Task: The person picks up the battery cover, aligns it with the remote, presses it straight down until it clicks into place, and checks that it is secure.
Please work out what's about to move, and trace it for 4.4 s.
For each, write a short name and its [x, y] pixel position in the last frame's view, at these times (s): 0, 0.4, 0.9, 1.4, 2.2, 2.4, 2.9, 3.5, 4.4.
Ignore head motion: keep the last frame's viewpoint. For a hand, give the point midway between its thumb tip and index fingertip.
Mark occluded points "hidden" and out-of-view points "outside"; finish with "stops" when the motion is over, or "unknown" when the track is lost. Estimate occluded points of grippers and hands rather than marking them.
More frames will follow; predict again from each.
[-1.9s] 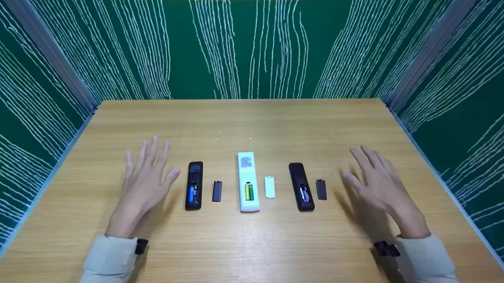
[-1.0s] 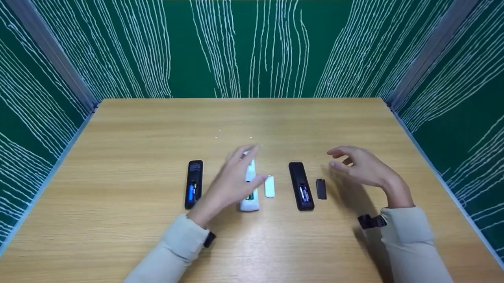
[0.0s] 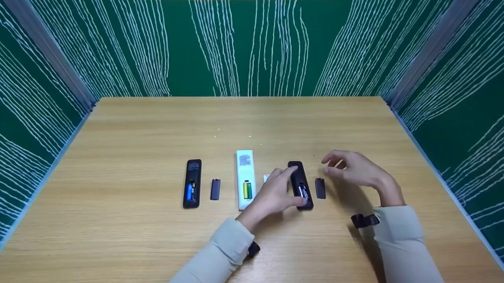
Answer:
black battery cover: [320, 189] [320, 189] [320, 189] [321, 189] [320, 186] [321, 185] [319, 181] [315, 176] [306, 183]
right hand: [333, 165] [329, 172] [328, 176] [328, 180] [329, 178] [330, 177] [329, 170] [326, 166] [317, 173]

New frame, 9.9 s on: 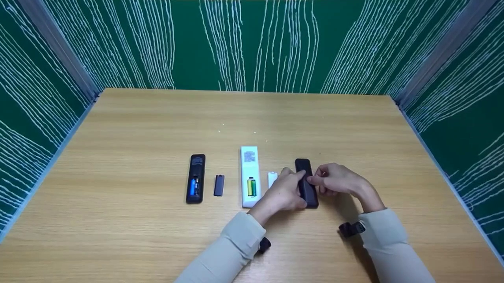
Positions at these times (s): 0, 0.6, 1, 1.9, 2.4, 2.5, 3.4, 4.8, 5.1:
right hand: [323, 181] [323, 181] [323, 181] [322, 181] [326, 181] [326, 182] [326, 187] [328, 197] [328, 195]

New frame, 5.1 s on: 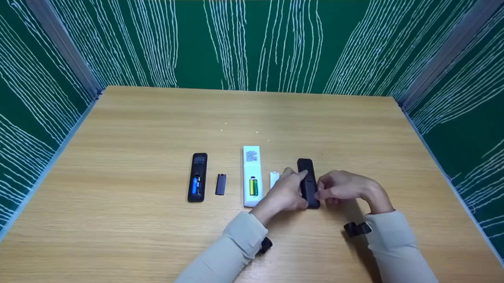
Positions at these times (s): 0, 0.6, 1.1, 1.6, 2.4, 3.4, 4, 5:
left hand: [316, 186] [315, 185] [316, 185] [316, 186] [315, 186] [315, 186] [315, 186] [313, 174]
right hand: [330, 195] [329, 189] [327, 186] [327, 188] [329, 195] [330, 195] [328, 190] [327, 179]

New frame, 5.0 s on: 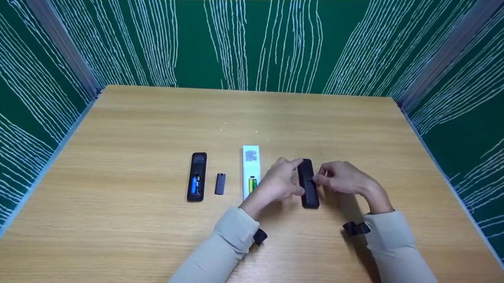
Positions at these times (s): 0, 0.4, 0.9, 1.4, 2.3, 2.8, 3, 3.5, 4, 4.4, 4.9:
left hand: [312, 174] [295, 160] [264, 153] [256, 163] [260, 173] [261, 176] [260, 177] [260, 180] stops
right hand: [326, 179] [325, 166] [315, 153] [299, 152] [285, 159] [283, 164] [282, 164] [282, 165] [282, 165] [282, 166] [284, 171]

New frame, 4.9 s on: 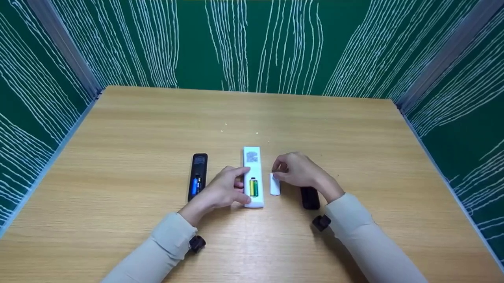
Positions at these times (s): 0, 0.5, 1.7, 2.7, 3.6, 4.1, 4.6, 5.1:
white battery cover: [275, 184] [274, 184] [268, 176] [254, 184] stops
right hand: [284, 173] [285, 175] [279, 166] [266, 174] stops

